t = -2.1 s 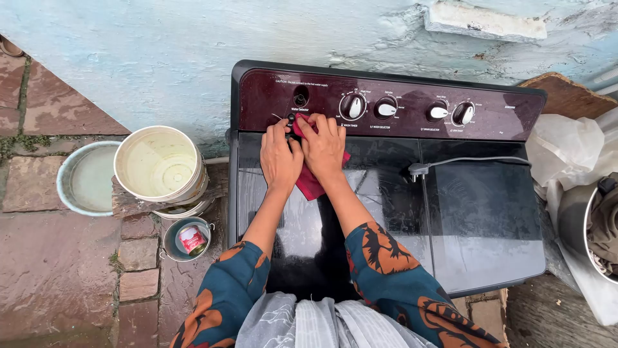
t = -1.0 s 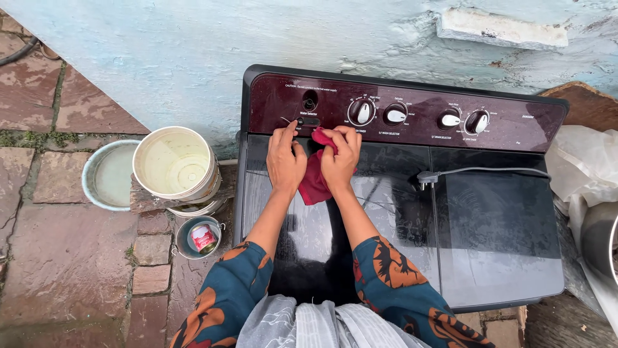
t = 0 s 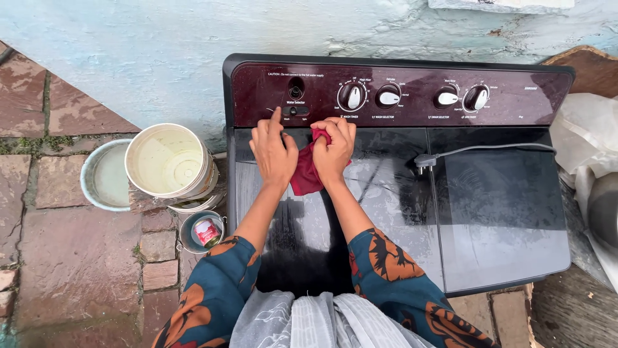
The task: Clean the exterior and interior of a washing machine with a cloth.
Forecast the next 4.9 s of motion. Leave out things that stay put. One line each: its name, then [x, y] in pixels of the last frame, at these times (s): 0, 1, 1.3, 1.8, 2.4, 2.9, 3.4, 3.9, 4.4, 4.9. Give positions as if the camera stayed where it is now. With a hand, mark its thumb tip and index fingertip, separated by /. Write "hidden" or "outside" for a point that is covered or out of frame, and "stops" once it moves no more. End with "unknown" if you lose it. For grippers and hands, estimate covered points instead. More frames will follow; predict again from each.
red cloth: [309, 166] [310, 165] [309, 167] [308, 167] [296, 148] [295, 155] [296, 155] [300, 155] [321, 159] [315, 165]
small black water selector slider: [293, 110] [293, 110] [301, 111] [308, 112] hidden hidden hidden [295, 112] stops
left hand: [285, 137]/[279, 109] [311, 147]/[312, 144] [292, 139]/[295, 115] [295, 143]/[303, 113] [261, 129]/[261, 116] [265, 128]/[267, 116] [265, 127]/[266, 116] [259, 126]/[251, 113] [260, 125]/[256, 112] [297, 121]/[247, 97]
right hand: [324, 137]/[314, 127] [321, 138]/[313, 129] [322, 139]/[314, 128] [319, 138]/[311, 127] [274, 128]/[277, 113] [284, 138]/[281, 113] [288, 139]/[282, 114] [271, 143]/[264, 116] [310, 139]/[317, 117] [300, 148]/[296, 127]

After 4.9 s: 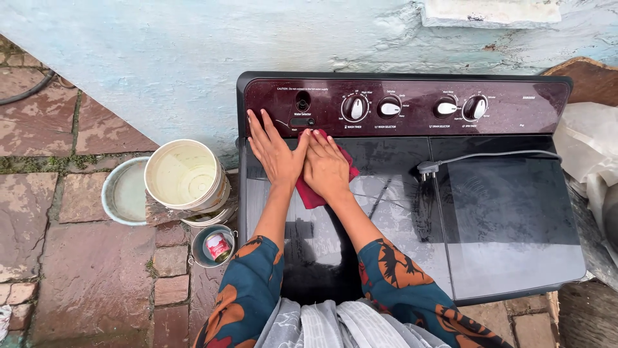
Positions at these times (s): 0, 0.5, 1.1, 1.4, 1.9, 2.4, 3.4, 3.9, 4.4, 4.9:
red cloth: [323, 172] [336, 165] [339, 165] [327, 161] [323, 156] [320, 156] [333, 157] [382, 158] [374, 173] [446, 210]
grey power plug with cord: [428, 168] [428, 168] [428, 168] [428, 168] [428, 168] [428, 168] [428, 168] [428, 168] [421, 170] [414, 172]
left hand: [307, 131]/[260, 109] [315, 120]/[247, 111] [301, 115]/[248, 108] [293, 115]/[253, 104] [277, 117]/[255, 104] [266, 120]/[251, 106] [276, 120]/[257, 105] [272, 123]/[258, 106] [473, 190]/[479, 158] [400, 176]/[409, 173]
right hand: [309, 156]/[305, 137] [328, 151]/[326, 130] [330, 150]/[328, 129] [317, 146]/[318, 122] [312, 144]/[311, 120] [306, 147]/[298, 122] [322, 146]/[326, 122] [376, 148]/[377, 125] [364, 171]/[359, 149] [464, 189]/[458, 183]

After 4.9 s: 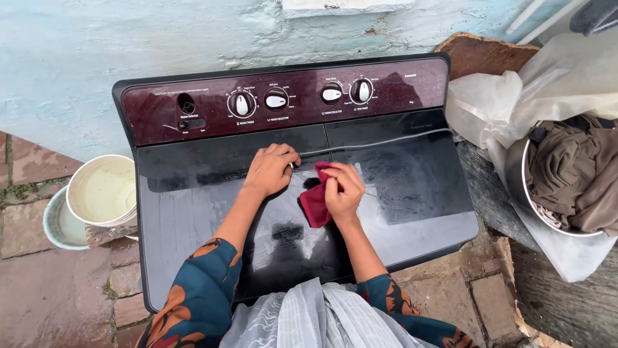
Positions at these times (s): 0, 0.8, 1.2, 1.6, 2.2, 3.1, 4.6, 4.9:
red cloth: [318, 198] [281, 148] [233, 134] [239, 142] [234, 121] [238, 136] [233, 133] [239, 139]
left hand: [286, 169]/[295, 165] [225, 167]/[218, 161] [223, 164]/[217, 161] [225, 167]/[219, 164] [217, 168]/[211, 163] [220, 165]/[216, 161] [216, 161]/[214, 162] [226, 169]/[196, 146]
right hand: [333, 175]/[326, 170] [230, 158]/[229, 137] [191, 124]/[183, 101] [207, 138]/[193, 118] [228, 94]/[230, 70] [234, 137]/[236, 116] [209, 132]/[219, 104] [189, 137]/[219, 117]

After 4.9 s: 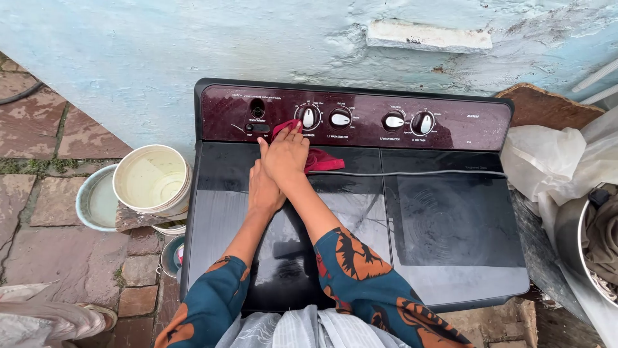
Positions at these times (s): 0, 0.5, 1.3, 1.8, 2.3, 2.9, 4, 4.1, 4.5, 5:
red cloth: [304, 150] [301, 149] [321, 162] [318, 162] [323, 158] [325, 154] [334, 145] stops
left hand: [290, 175]/[266, 149] [286, 171]/[281, 169] [286, 169]/[283, 170] [285, 170]/[282, 169] [288, 169]/[285, 169] stops
right hand: [261, 140]/[290, 126] [282, 143]/[291, 127] [304, 156]/[305, 134] [306, 151]/[310, 131] [313, 149]/[324, 133] [318, 149]/[333, 135] [328, 142]/[329, 131] [329, 143]/[330, 130] stops

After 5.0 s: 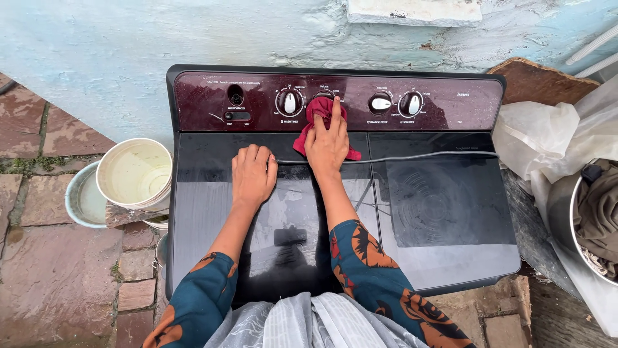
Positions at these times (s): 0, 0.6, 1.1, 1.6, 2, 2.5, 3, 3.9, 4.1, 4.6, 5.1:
red cloth: [321, 130] [322, 129] [322, 133] [320, 129] [323, 135] [302, 140] [302, 140] [320, 144] [315, 161] [330, 247] [420, 244]
grey power plug with cord: hidden hidden hidden hidden hidden hidden hidden hidden [288, 173] [301, 283] [409, 208]
large dark wash tub lid: [276, 213] [276, 213] [276, 213] [276, 213] [276, 213] [276, 213] [276, 213] [276, 213] [276, 213] [276, 213] [274, 198]
left hand: [273, 157]/[268, 158] [272, 157]/[269, 157] [272, 156]/[268, 158] [273, 157]/[268, 158] [273, 157]/[268, 157] [272, 158]/[267, 158] [272, 157]/[267, 156] [272, 158]/[267, 153] [276, 166]/[258, 147] [287, 290]/[274, 243] [291, 285]/[292, 258]
right hand: [316, 128]/[317, 114] [313, 105]/[334, 99] [315, 109]/[334, 111] [314, 119]/[315, 108] [344, 110]/[347, 114] [310, 101]/[328, 111] [316, 107]/[331, 96] [306, 148]/[328, 127] [303, 172]/[321, 147] [328, 282]/[329, 245] [409, 241]/[421, 238]

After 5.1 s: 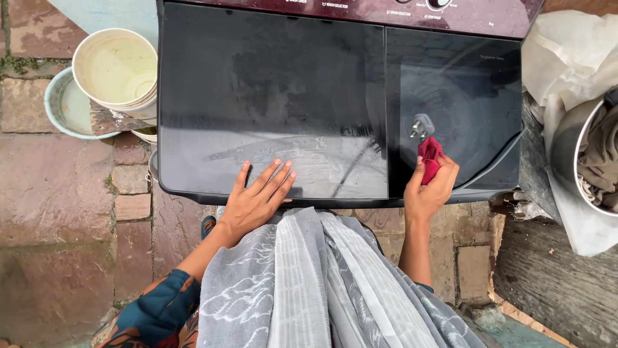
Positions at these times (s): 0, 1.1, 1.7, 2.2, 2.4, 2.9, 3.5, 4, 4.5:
red cloth: [431, 159] [422, 137] [447, 149] [422, 156] [432, 177] [451, 207] [400, 149] [436, 63] [400, 9]
grey power plug with cord: [422, 125] [410, 110] [398, 149] [387, 181] [383, 193] [401, 217] [354, 147] [362, 159] [362, 159]
large dark wash tub lid: [274, 104] hidden [298, 96] [292, 94] [295, 91] [290, 91] [290, 107] stops
right hand: [417, 160]/[431, 157] [415, 143]/[427, 137] [438, 147]/[448, 144] [416, 169]/[424, 154] [423, 194]/[427, 175] [467, 219]/[447, 197] [415, 165]/[403, 144] [436, 52]/[433, 51] outside/[412, 15]

